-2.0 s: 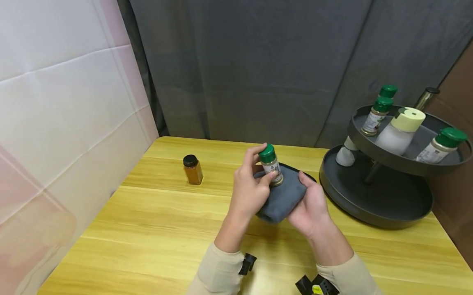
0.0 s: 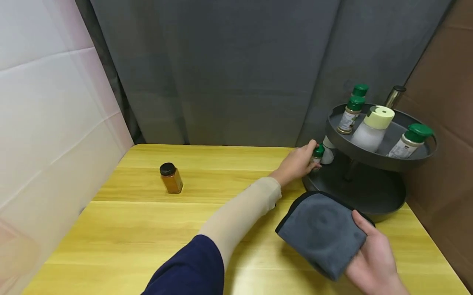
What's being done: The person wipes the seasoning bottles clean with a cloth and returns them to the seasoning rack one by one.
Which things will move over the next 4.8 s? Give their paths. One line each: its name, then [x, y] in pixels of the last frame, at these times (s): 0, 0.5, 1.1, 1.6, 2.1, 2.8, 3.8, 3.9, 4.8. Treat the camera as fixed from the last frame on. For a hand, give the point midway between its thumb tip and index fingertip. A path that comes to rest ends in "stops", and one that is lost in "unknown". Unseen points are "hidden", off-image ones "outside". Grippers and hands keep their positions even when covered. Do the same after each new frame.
black-capped orange spice jar: [171, 178] [171, 178] [171, 178] [171, 178] [171, 178] [171, 178] [173, 181] [174, 180] [230, 172]
folded dark gray cloth: [323, 233] [315, 233] [304, 215] [308, 187] [304, 184] [299, 185] [298, 188] [297, 189] [276, 162]
left hand: [306, 155] [304, 154] [264, 150] [216, 169] [189, 162] [155, 168] [163, 172] [166, 171] [226, 163]
right hand: [336, 208] [328, 207] [317, 191] [323, 172] [319, 170] [312, 169] [310, 172] [310, 172] [282, 137]

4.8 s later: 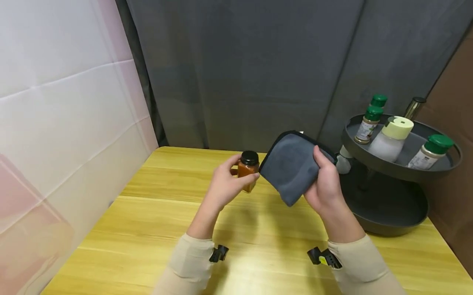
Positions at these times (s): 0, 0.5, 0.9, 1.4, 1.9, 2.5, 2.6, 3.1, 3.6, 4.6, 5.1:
black-capped orange spice jar: [248, 171] [251, 181] [249, 182] hidden hidden hidden hidden hidden [247, 180] [252, 180] [252, 183]
folded dark gray cloth: [291, 166] [259, 164] [258, 163] [259, 164] [258, 163] [258, 165] [258, 163] [257, 166] [260, 167] [263, 164] [259, 163]
left hand: [244, 165] [253, 183] [251, 182] [248, 182] [247, 176] [250, 181] [253, 181] [250, 182] [251, 180] [254, 179] [255, 185]
right hand: [298, 143] [247, 166] [243, 169] [244, 171] [245, 170] [243, 168] [242, 165] [243, 168] [247, 169] stops

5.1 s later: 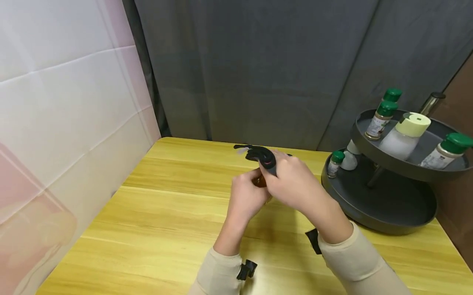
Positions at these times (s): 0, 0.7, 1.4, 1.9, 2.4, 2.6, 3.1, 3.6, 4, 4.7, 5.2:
black-capped orange spice jar: [260, 180] [261, 177] [265, 172] [269, 173] [275, 173] [272, 170] [272, 170] [272, 171] [273, 173] [273, 174] [267, 171]
folded dark gray cloth: [265, 158] [273, 158] [282, 185] [285, 180] [293, 166] [281, 189] [287, 177] [291, 164] [285, 182] [286, 177] [282, 185]
left hand: [260, 180] [260, 174] [259, 167] [262, 166] [267, 167] [264, 164] [264, 163] [267, 166] [264, 167] [264, 168] [258, 164]
right hand: [252, 165] [257, 163] [271, 164] [276, 164] [279, 158] [272, 165] [276, 162] [274, 160] [276, 163] [277, 162] [262, 179]

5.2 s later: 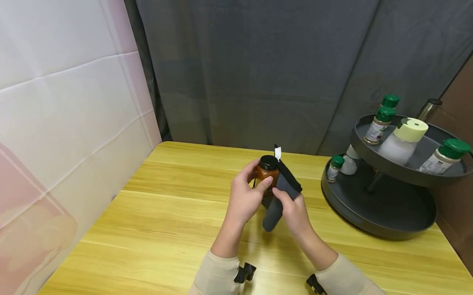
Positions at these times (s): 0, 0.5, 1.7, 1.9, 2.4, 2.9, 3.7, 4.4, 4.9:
folded dark gray cloth: [282, 188] [291, 171] [284, 195] [289, 191] [296, 175] [284, 190] [283, 191] [282, 191] [287, 184]
left hand: [258, 168] [263, 172] [244, 159] [243, 158] [261, 169] stops
right hand: [262, 183] [276, 171] [276, 182] [290, 177] [291, 168] [269, 194] [270, 189] [269, 182] [272, 183]

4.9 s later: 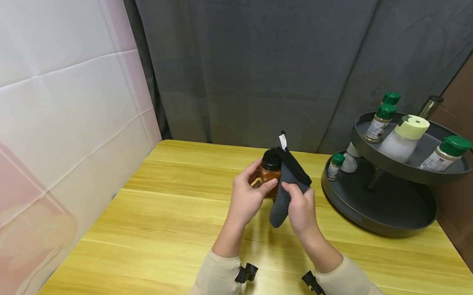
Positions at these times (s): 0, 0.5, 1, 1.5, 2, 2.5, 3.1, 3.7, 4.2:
black-capped orange spice jar: [271, 175] [273, 178] [273, 174] [269, 173] [270, 176] [273, 175] [276, 175] [282, 180] [261, 172]
folded dark gray cloth: [287, 182] [292, 176] [288, 188] [282, 195] [287, 181] [292, 174] [295, 170] [300, 177] [288, 189]
left hand: [261, 167] [264, 169] [264, 166] [261, 166] [262, 168] [266, 168] [268, 165] [272, 170] [251, 158]
right hand: [272, 181] [276, 173] [277, 172] [272, 179] [272, 174] [277, 172] [287, 163] [292, 164] [284, 171]

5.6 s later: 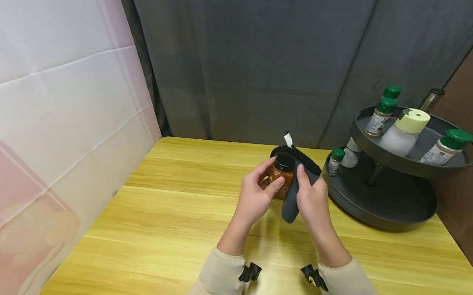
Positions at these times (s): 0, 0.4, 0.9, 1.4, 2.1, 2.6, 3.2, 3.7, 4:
folded dark gray cloth: [296, 178] [291, 175] [290, 171] [291, 180] [294, 175] [288, 187] [286, 192] [287, 185] [293, 181]
right hand: [286, 164] [278, 170] [282, 163] [282, 164] [285, 164] [280, 166] [277, 168] [277, 170] [283, 164]

